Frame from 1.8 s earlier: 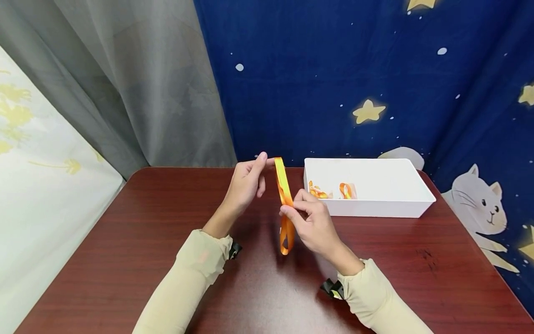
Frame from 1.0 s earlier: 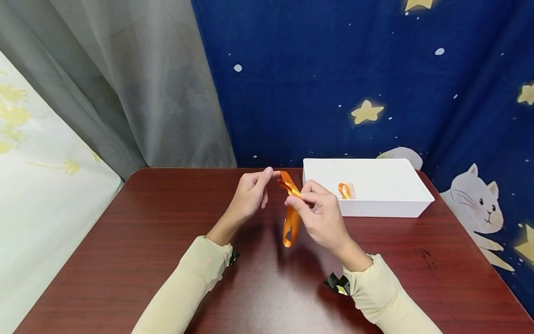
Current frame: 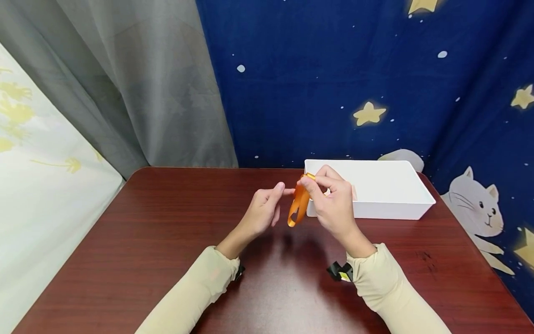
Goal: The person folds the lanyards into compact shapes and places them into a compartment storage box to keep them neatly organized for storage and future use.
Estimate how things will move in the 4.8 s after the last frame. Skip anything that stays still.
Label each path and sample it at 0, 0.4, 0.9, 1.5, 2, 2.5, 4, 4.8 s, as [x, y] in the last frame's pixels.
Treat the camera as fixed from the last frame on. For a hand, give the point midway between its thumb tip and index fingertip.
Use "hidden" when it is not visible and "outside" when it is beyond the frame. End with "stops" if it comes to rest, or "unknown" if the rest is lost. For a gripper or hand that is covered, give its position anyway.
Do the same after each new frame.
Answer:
orange lanyard: [300, 198] [303, 195] [304, 194] [298, 191] [295, 183] [295, 178] [288, 191] [289, 195]
left hand: [286, 189] [290, 195] [301, 208] [294, 203] [288, 200] [285, 197] [282, 196] [278, 196]
right hand: [295, 182] [299, 178] [299, 176] [296, 178] [299, 171] [302, 168] [278, 210] [281, 216]

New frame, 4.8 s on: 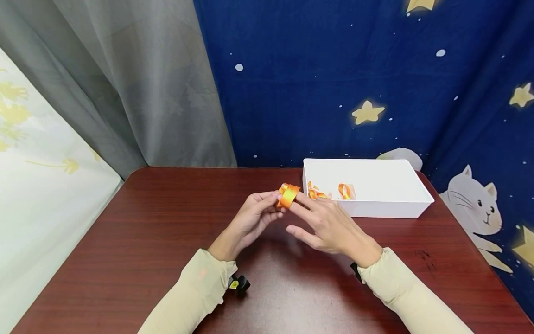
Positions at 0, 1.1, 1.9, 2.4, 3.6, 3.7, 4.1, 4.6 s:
orange lanyard: [288, 195] [284, 195] [286, 200] [288, 196] [289, 196] [290, 196] [294, 198] [299, 198]
left hand: [277, 196] [282, 199] [284, 203] [285, 199] [286, 198] [287, 199] [291, 202] [291, 197]
right hand: [280, 216] [281, 220] [290, 200] [290, 193] [286, 192] [287, 193] [289, 196] [295, 194]

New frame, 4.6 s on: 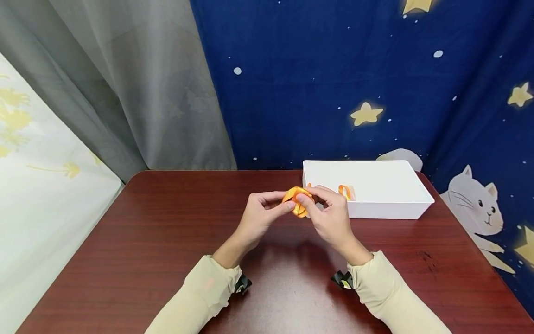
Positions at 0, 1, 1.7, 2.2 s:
orange lanyard: [298, 199] [344, 180] [364, 179] [364, 184]
left hand: [290, 199] [305, 195] stops
right hand: [294, 195] [343, 175] [364, 174] [365, 180]

